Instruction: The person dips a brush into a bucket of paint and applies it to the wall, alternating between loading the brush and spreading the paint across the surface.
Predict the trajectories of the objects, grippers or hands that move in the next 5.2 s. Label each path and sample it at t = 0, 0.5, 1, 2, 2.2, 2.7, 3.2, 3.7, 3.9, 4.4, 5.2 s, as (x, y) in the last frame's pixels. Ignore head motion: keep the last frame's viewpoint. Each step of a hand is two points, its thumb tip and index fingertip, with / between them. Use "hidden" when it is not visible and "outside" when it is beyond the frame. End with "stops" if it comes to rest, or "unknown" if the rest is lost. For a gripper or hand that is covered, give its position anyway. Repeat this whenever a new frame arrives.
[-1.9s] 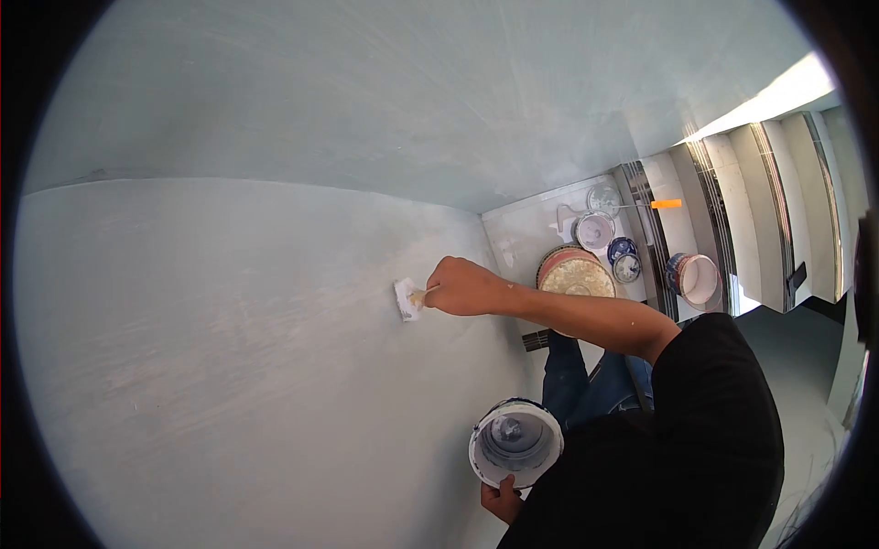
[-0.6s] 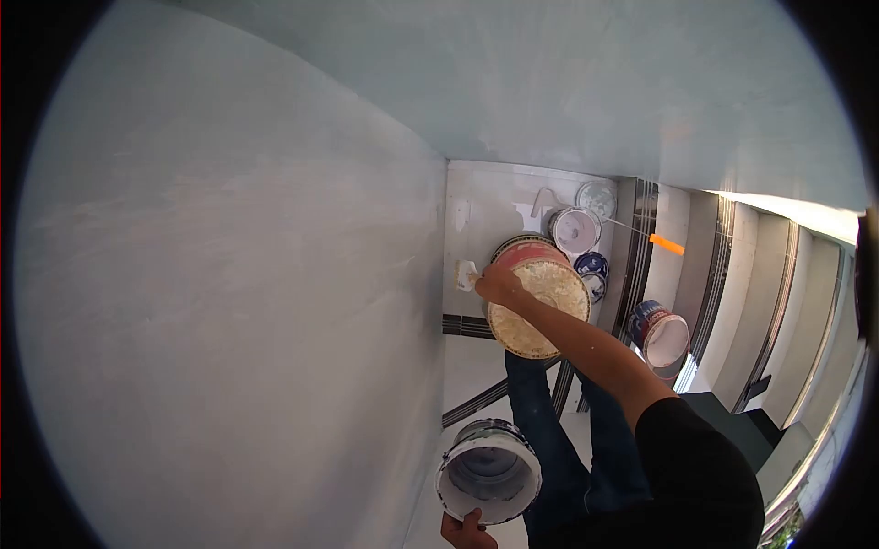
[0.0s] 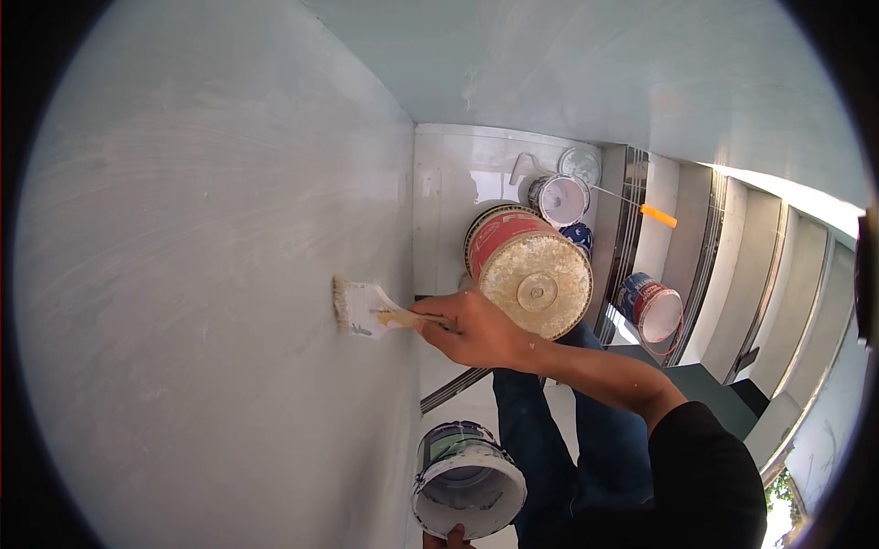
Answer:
wide paintbrush with wooden handle: (372, 312) (403, 250) (416, 287) hidden hidden hidden outside outside outside (570, 437) (419, 293)
small white paint bucket with green label: (467, 482) (459, 485) (459, 484) (514, 548) outside hidden hidden outside outside (499, 430) (457, 410)
left hand: (460, 525)/(448, 518) (454, 531)/(437, 518) (456, 532)/(435, 516) outside outside unknown
right hand: (429, 321)/(425, 323) (417, 255)/(421, 258) (448, 296)/(442, 294) unknown

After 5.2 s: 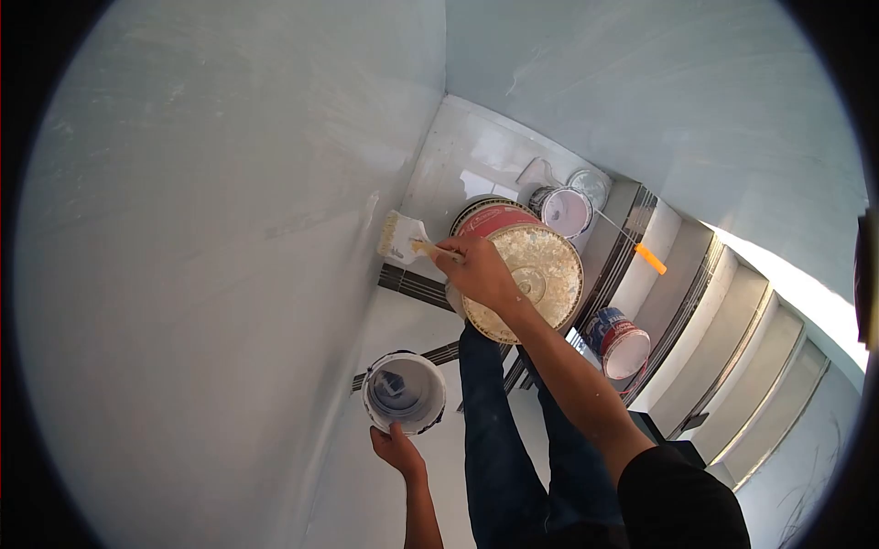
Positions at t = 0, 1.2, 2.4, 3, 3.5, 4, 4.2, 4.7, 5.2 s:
wide paintbrush with wooden handle: (409, 240) (369, 227) (402, 197) (429, 209) (387, 199) (236, 466) (327, 242) (410, 215) (345, 254)
small white paint bucket with green label: (404, 393) (410, 416) (418, 422) (409, 428) (413, 438) (411, 462) (418, 445) stops
left hand: (394, 423)/(392, 422) (400, 449)/(396, 446) (409, 455)/(401, 448) (404, 460)/(395, 452) (404, 472)/(397, 466) (409, 475)/(403, 476) (411, 478)/(405, 477) (414, 481)/(410, 482) (415, 484)/(410, 486)
right hand: (436, 253)/(435, 250) (402, 254)/(403, 257) (417, 206)/(425, 215) (437, 220)/(442, 225) (413, 219)/(419, 226) (422, 467)/(386, 415) (394, 271)/(387, 272) (416, 225)/(425, 231) (395, 300)/(400, 305)

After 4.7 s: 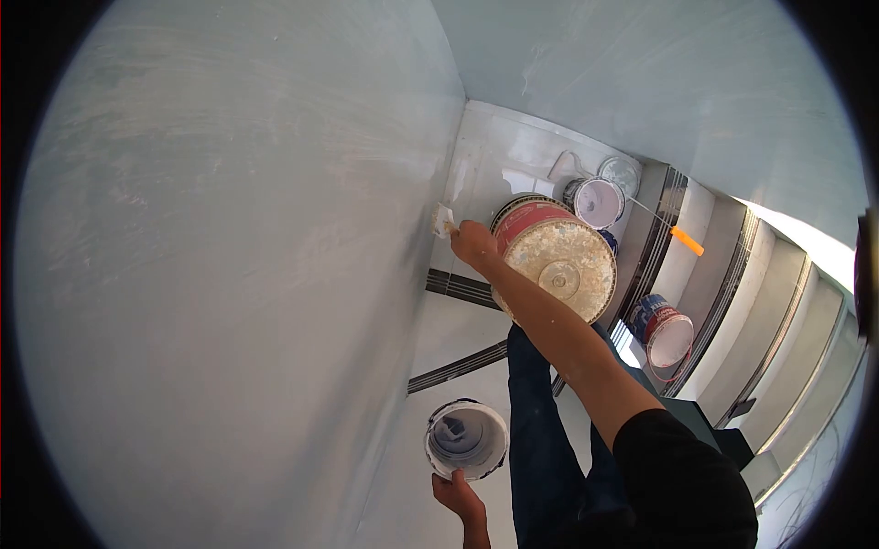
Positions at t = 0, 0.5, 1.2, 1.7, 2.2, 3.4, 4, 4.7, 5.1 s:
wide paintbrush with wooden handle: (445, 222) (377, 266) (379, 266) (447, 221) (389, 280) (456, 223) (404, 250) hidden hidden
small white paint bucket with green label: (466, 439) (466, 441) (469, 441) (472, 443) (468, 442) (472, 446) (461, 451) (468, 499) (485, 500)
left hand: (458, 470)/(455, 471) (459, 472)/(455, 475) (462, 473)/(457, 478) (465, 473)/(460, 475) (462, 471)/(456, 468) (466, 475)/(458, 471) (456, 484)/(450, 482) (470, 519)/(469, 523) (473, 507)/(461, 493)
right hand: (451, 231)/(461, 235) (420, 299)/(428, 304) (426, 282)/(426, 283) (456, 231)/(464, 235) (426, 320)/(434, 322) (459, 237)/(465, 241) (428, 276)/(439, 285) unknown

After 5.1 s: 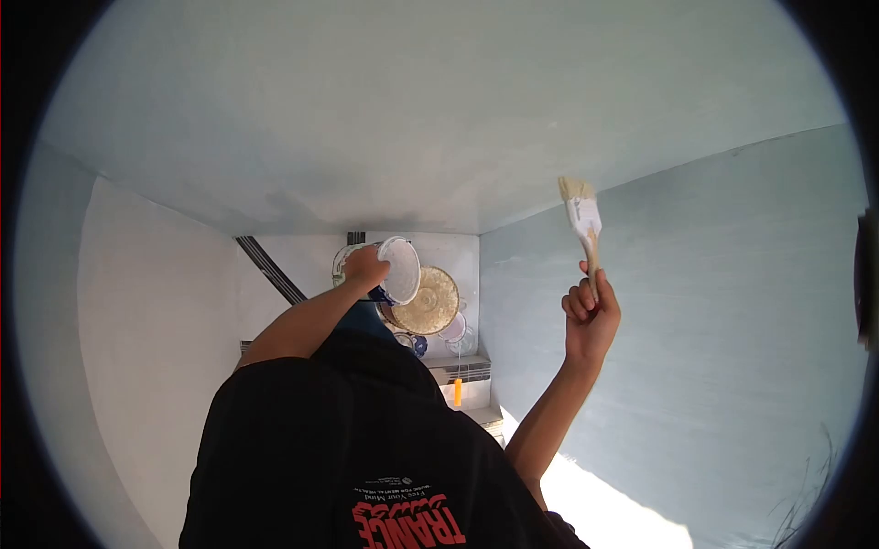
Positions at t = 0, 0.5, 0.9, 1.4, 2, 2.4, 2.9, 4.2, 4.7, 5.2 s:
wide paintbrush with wooden handle: (585, 220) (476, 298) (471, 304) (471, 313) (485, 308) (491, 310) (507, 275) (538, 238) (627, 232) (533, 259)
small white paint bucket with green label: (380, 270) (413, 270) (428, 276) (468, 288) (492, 312) (496, 302) (505, 256) (455, 242) stops
left hand: (381, 262)/(377, 255) (395, 270)/(388, 270) (412, 273)/(399, 269) (454, 277)/(447, 267) (480, 308)/(478, 298) (484, 290)/(480, 280) (495, 248)/(490, 241) (445, 239)/(441, 237) (454, 239)/(450, 236) (453, 237)/(449, 233)
right hand: (603, 270)/(583, 262) (493, 333)/(478, 331) (484, 339)/(469, 339) (478, 344)/(465, 346) (491, 317)/(483, 323) (498, 330)/(487, 335) (508, 294)/(496, 293) (533, 241)/(529, 237) (612, 230)/(609, 227) (527, 259)/(520, 258)

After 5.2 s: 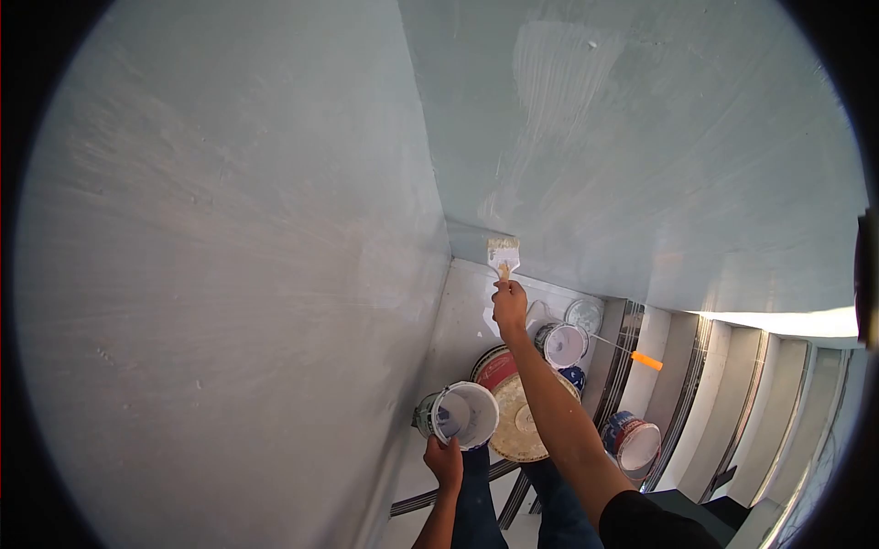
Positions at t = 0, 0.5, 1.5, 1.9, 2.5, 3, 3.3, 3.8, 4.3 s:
wide paintbrush with wooden handle: (504, 258) (543, 156) (519, 234) (559, 171) hidden hidden (612, 185) (634, 540) hidden
small white paint bucket with green label: (457, 416) (458, 416) (460, 417) (459, 430) (459, 500) (461, 503) (464, 500) (464, 502) (454, 515)
left hand: (453, 437)/(447, 441) (450, 438)/(444, 442) (451, 438)/(443, 442) (449, 452)/(441, 455) (445, 516)/(436, 516) (444, 519)/(432, 521) (444, 517)/(432, 520) (444, 518)/(432, 518) (441, 524)/(430, 526)
right hand: (503, 277)/(498, 283) (545, 218)/(516, 215) (518, 251)/(509, 259) (557, 199)/(539, 205) unknown

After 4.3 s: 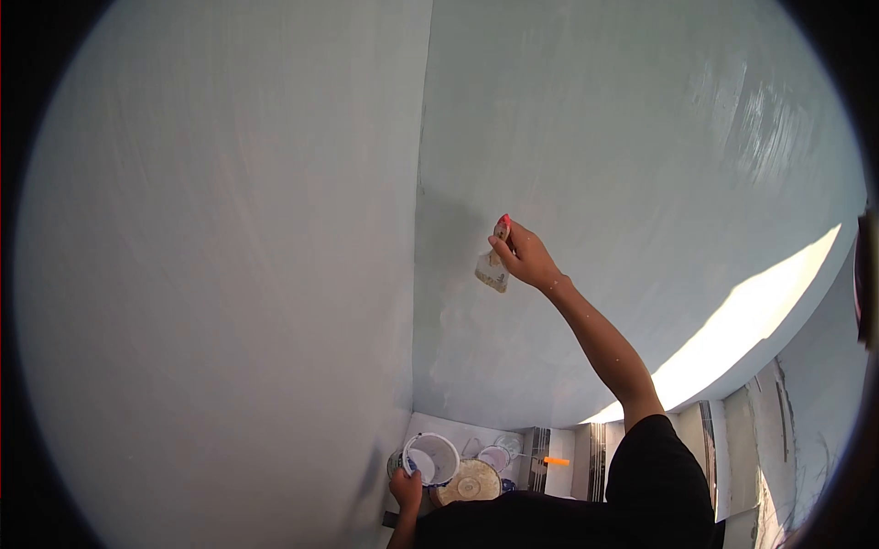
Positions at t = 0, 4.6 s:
wide paintbrush with wooden handle: (493, 265) outside
small white paint bucket with green label: (427, 460) (445, 426)
left hand: (419, 469)/(411, 474) (436, 437)/(431, 441)
right hand: (497, 237)/(506, 238) outside

